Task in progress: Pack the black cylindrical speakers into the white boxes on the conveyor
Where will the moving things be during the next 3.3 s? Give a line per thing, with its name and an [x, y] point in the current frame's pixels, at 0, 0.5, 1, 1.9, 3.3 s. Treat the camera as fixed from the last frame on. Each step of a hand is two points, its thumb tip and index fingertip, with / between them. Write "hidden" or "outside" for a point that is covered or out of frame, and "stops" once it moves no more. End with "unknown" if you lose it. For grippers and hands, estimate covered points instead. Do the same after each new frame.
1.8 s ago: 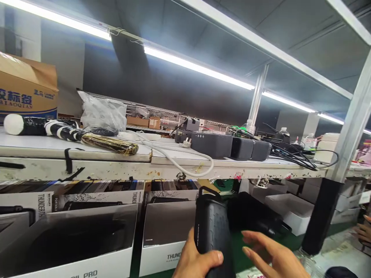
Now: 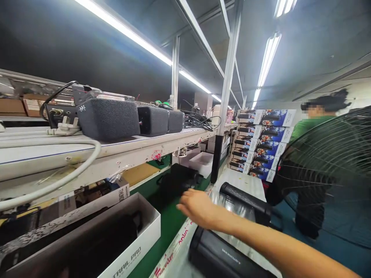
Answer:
black cylindrical speaker: [96, 247] [88, 258] [80, 270] [47, 271] outside
clear plastic insert: hidden [235, 215] [192, 200] hidden [96, 257]
right hand: [177, 210]/[183, 211] [246, 230]/[250, 235] [208, 202]/[211, 211] unknown

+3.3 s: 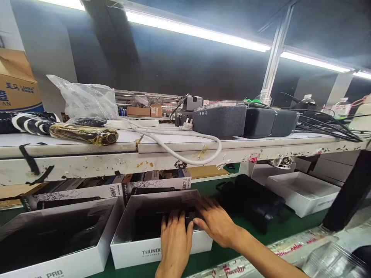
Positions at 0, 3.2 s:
black cylindrical speaker: [163, 222] [129, 222]
open white box: [301, 192] [251, 191]
clear plastic insert: [190, 210] [177, 214]
left hand: [187, 223]/[184, 213] [231, 249]/[232, 243]
right hand: [194, 219]/[192, 203] [258, 194]/[262, 187]

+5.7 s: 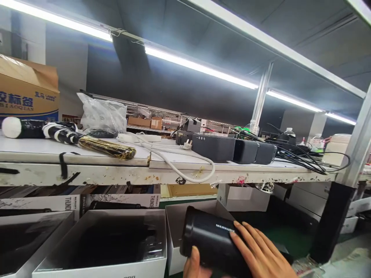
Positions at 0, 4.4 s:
black cylindrical speaker: [216, 241] [192, 224]
right hand: [242, 259]/[230, 229] [211, 211]/[213, 217]

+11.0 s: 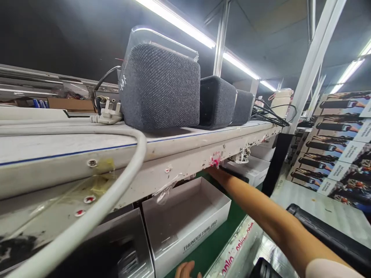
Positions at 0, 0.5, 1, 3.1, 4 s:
black cylindrical speaker: hidden hidden [227, 195] [151, 228] [167, 227]

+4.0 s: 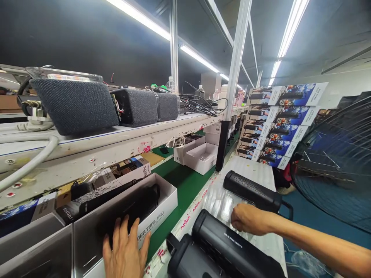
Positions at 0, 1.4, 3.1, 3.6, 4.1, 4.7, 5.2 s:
black cylindrical speaker: [129, 212] [123, 204] [88, 248] stops
black cylindrical speaker: [253, 192] [253, 192] [253, 192] [252, 194] [245, 171] [186, 224] [168, 172]
open white box: [126, 222] [126, 222] [97, 245] [98, 238] stops
open white box: [202, 157] [202, 157] [175, 179] [171, 185] stops
clear plastic insert: [225, 207] hidden [139, 213] [139, 213] [139, 213] [139, 213] hidden
left hand: [142, 234]/[136, 220] [130, 212]/[117, 185] [146, 239]/[147, 230] unknown

